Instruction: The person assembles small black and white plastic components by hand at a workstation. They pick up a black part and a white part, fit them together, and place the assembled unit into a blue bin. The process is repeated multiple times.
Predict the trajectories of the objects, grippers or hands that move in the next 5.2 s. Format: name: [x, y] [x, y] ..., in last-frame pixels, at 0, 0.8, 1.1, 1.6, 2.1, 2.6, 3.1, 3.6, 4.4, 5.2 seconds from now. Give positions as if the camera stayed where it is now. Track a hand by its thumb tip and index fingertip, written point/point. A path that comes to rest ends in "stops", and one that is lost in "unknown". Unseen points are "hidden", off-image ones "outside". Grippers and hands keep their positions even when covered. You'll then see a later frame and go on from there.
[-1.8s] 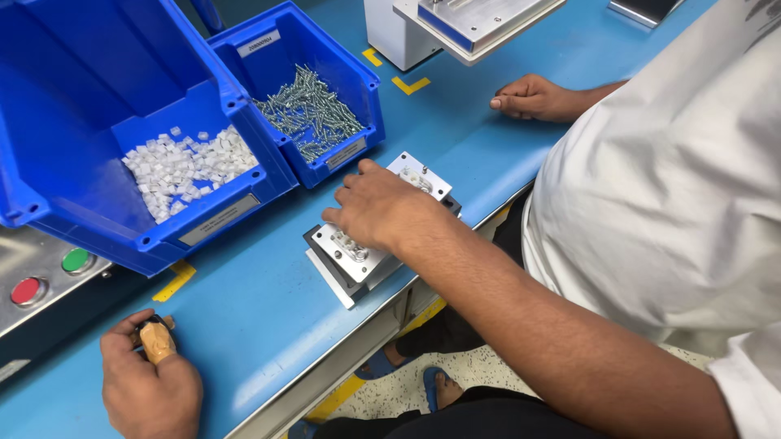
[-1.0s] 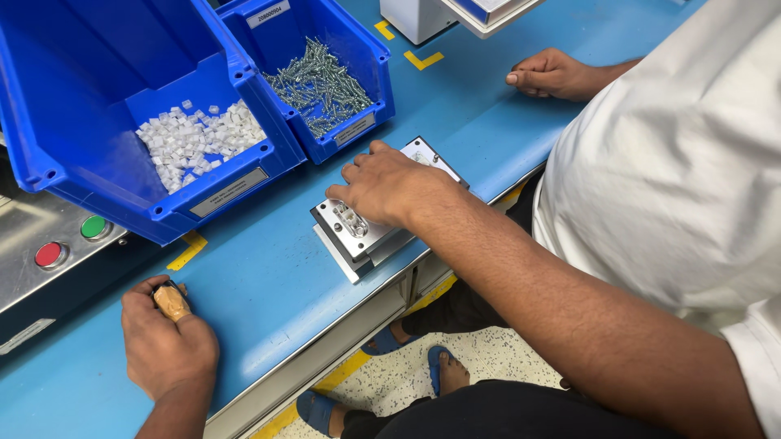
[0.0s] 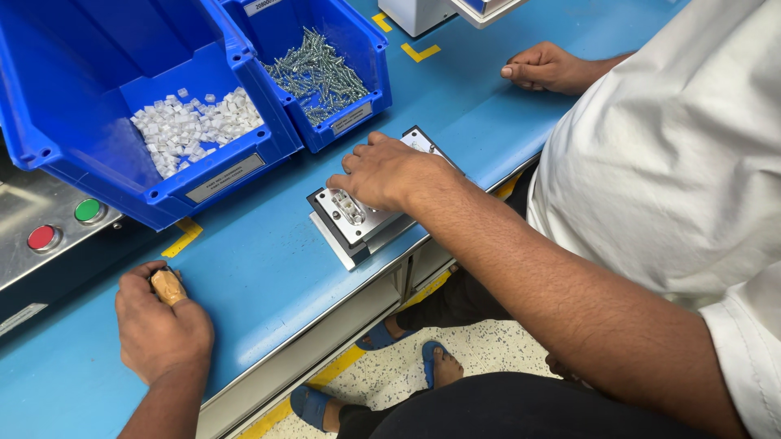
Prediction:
black oblong plastic part: [162, 271] [166, 260] [182, 252] [212, 238] [247, 221] [211, 290] outside outside hidden outside
white plastic block with metal tab: hidden hidden hidden hidden [559, 415] [513, 394] hidden hidden outside outside
left hand: [172, 296]/[156, 273] [173, 284]/[158, 261] [164, 265]/[148, 254] [179, 264]/[158, 243] [238, 252]/[242, 213] [200, 300]/[205, 266] outside outside outside outside
right hand: [359, 193]/[331, 184] [240, 191]/[233, 189] [169, 151]/[163, 146] [190, 138]/[196, 124] [551, 419]/[549, 416] [518, 410]/[505, 400] [364, 399]/[365, 403] outside outside outside

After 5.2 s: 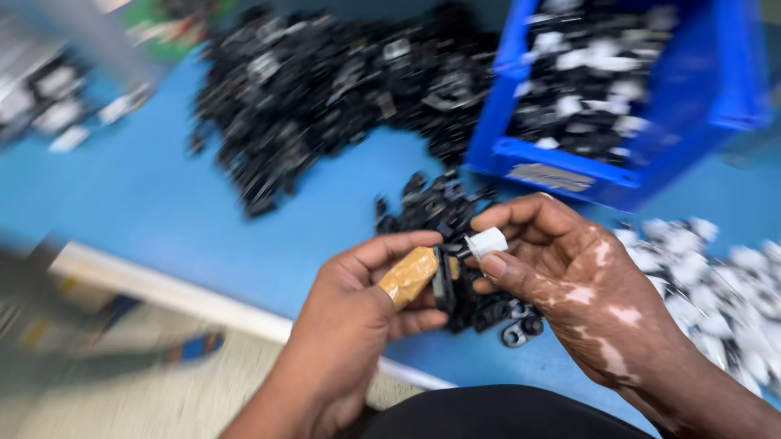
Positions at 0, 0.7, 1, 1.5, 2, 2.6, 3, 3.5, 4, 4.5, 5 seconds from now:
black oblong plastic part: [444, 280] [438, 253] [434, 258] [526, 242] [611, 237] [581, 170] [521, 184] [419, 209] [300, 257] [127, 326] outside
white plastic block with metal tab: [486, 244] [462, 255] [454, 253] [541, 231] [623, 205] [591, 187] [572, 189] [446, 211] [172, 261] [201, 316] outside
left hand: [417, 287]/[438, 247] [410, 242]/[438, 260] [408, 239]/[435, 255] [478, 236]/[485, 228] [586, 232]/[615, 196] [561, 186]/[554, 176] [530, 205]/[515, 171] [369, 194]/[380, 183] [87, 284]/[47, 219] [95, 414]/[39, 319] outside
right hand: [483, 258]/[478, 231] [468, 273]/[464, 242] [465, 273]/[454, 237] [568, 244]/[567, 202] [625, 215]/[604, 209] [597, 219]/[615, 171] [573, 219]/[593, 172] [427, 245]/[465, 186] [112, 293]/[135, 241] [179, 335]/[180, 289] outside

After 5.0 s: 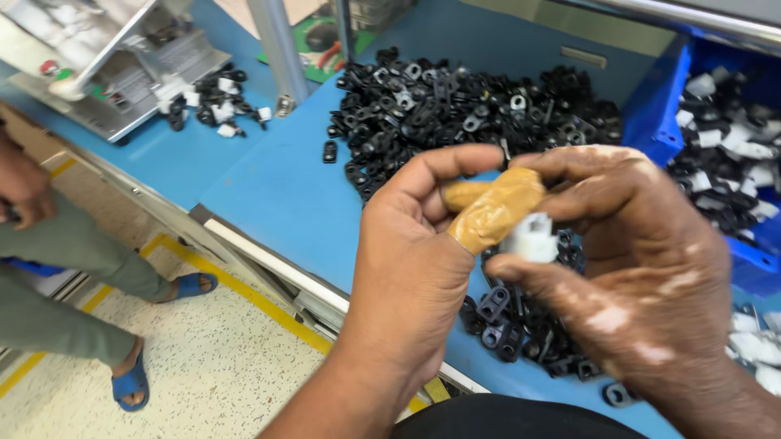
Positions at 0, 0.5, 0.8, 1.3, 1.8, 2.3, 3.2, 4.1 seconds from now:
black oblong plastic part: [516, 164] [512, 223] [609, 218] [768, 224] [778, 251] hidden hidden hidden
white plastic block with metal tab: [532, 240] [530, 256] [625, 253] [730, 244] outside hidden hidden hidden
black oblong plastic part: hidden hidden hidden hidden hidden hidden [690, 277] outside
left hand: [510, 201]/[497, 157] [466, 195]/[469, 157] [566, 179]/[576, 148] [707, 203]/[705, 179] [687, 203]/[709, 243] [602, 290]/[629, 271] [688, 239]/[700, 253] outside
right hand: [500, 271]/[546, 208] [489, 305]/[554, 213] [568, 288]/[655, 215] [719, 271]/outside [697, 301]/[744, 217] outside outside outside

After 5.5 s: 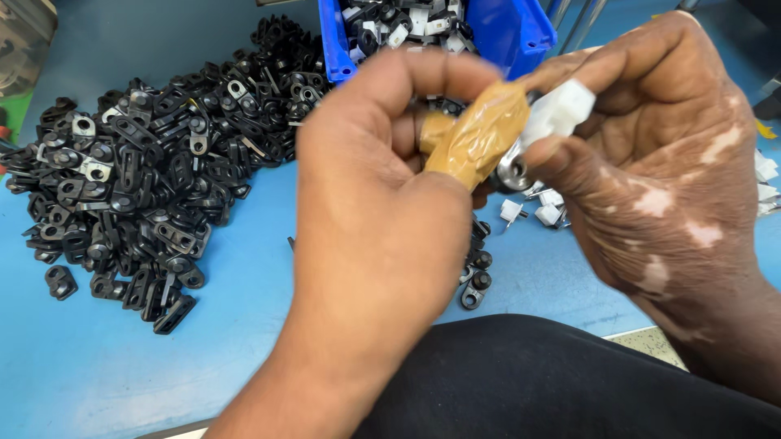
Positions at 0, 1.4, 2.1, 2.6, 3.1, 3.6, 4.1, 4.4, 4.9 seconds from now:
black oblong plastic part: [517, 152] [693, 35] [739, 66] outside hidden hidden hidden hidden hidden
white plastic block with metal tab: [558, 115] [755, 80] outside outside [602, 162] hidden hidden hidden hidden
black oblong plastic part: hidden hidden hidden hidden hidden hidden [513, 182] [559, 149] [588, 116]
white plastic block with metal tab: hidden hidden hidden hidden hidden [563, 190] [590, 168] [607, 97] [689, 84]
left hand: [493, 117]/[508, 54] [698, 76]/[666, 13] [770, 94]/[748, 35] [719, 101]/[684, 41] [490, 195]/[511, 200] [538, 208]/[523, 190] [509, 181]/[512, 152] [526, 128]/[551, 129] [553, 109]/[603, 117]
right hand: [544, 148]/[592, 87] [704, 102]/[758, 56] [705, 181]/outside [699, 213]/outside [602, 211]/[594, 155] [564, 202]/[567, 180] [588, 168]/[573, 165] [619, 128]/[618, 78] [704, 99]/[710, 63]

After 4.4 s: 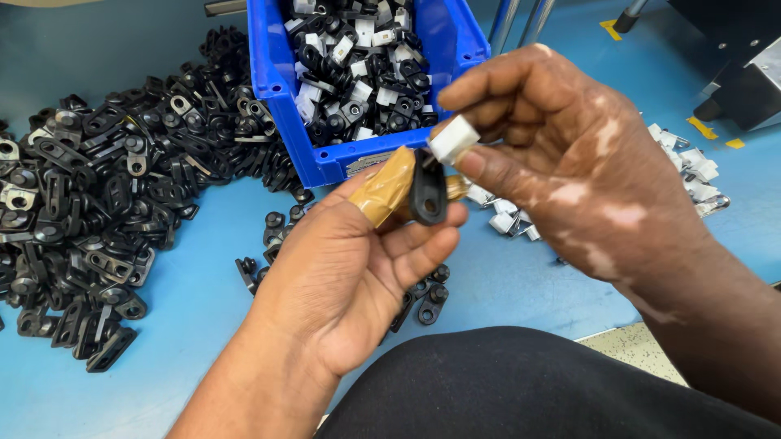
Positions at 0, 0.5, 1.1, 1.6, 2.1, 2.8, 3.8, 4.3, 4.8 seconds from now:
black oblong plastic part: [427, 187] [427, 161] [437, 193] [415, 176] [235, 333] outside [405, 186] [232, 298] [232, 291]
white plastic block with metal tab: [453, 139] [492, 138] [473, 166] [429, 114] [223, 258] outside [443, 120] [241, 257] [232, 256]
left hand: [387, 168]/[422, 165] [392, 154]/[441, 163] [400, 156]/[447, 172] [404, 152]/[392, 70] [173, 283]/[217, 242] outside [372, 178]/[369, 145] [169, 299]/[230, 292] [68, 432]/[148, 363]
right hand: [466, 171]/[463, 120] [512, 152]/[502, 118] [497, 173]/[479, 146] [441, 150]/[434, 88] [202, 320]/[198, 239] outside [421, 153]/[473, 62] [261, 293]/[238, 216] [233, 260]/[219, 224]

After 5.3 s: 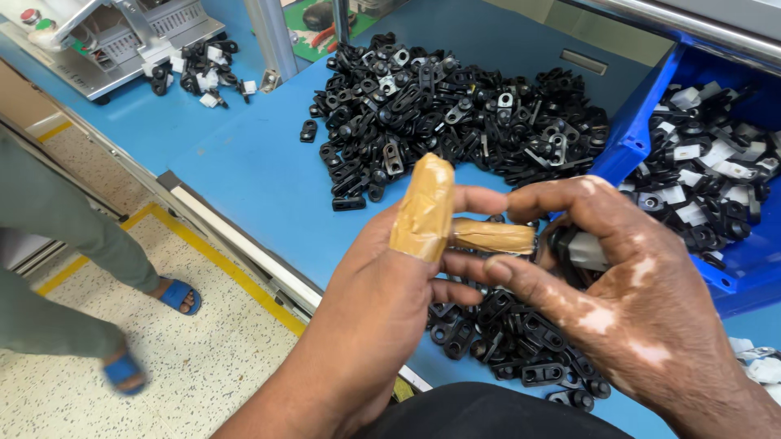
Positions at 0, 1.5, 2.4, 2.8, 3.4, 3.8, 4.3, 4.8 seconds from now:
black oblong plastic part: [563, 248] hidden [418, 279] [489, 271] hidden hidden hidden [570, 323]
white plastic block with metal tab: [588, 251] [353, 270] [442, 278] [515, 273] [510, 306] [540, 328] [579, 356] [604, 335]
left hand: [434, 181]/[503, 210] [117, 351]/[255, 298] [344, 360]/[391, 330] [428, 354]/[471, 307] [418, 325]/[404, 225] [474, 360]/[470, 236] [479, 370]/[503, 270] [451, 360]/[490, 280]
right hand: [499, 273]/[511, 220] [299, 295]/[290, 282] [385, 303]/[377, 278] [450, 288]/[443, 273] [438, 343]/[429, 297] [455, 403]/[450, 353] [479, 413]/[471, 332] [516, 341]/[518, 297]

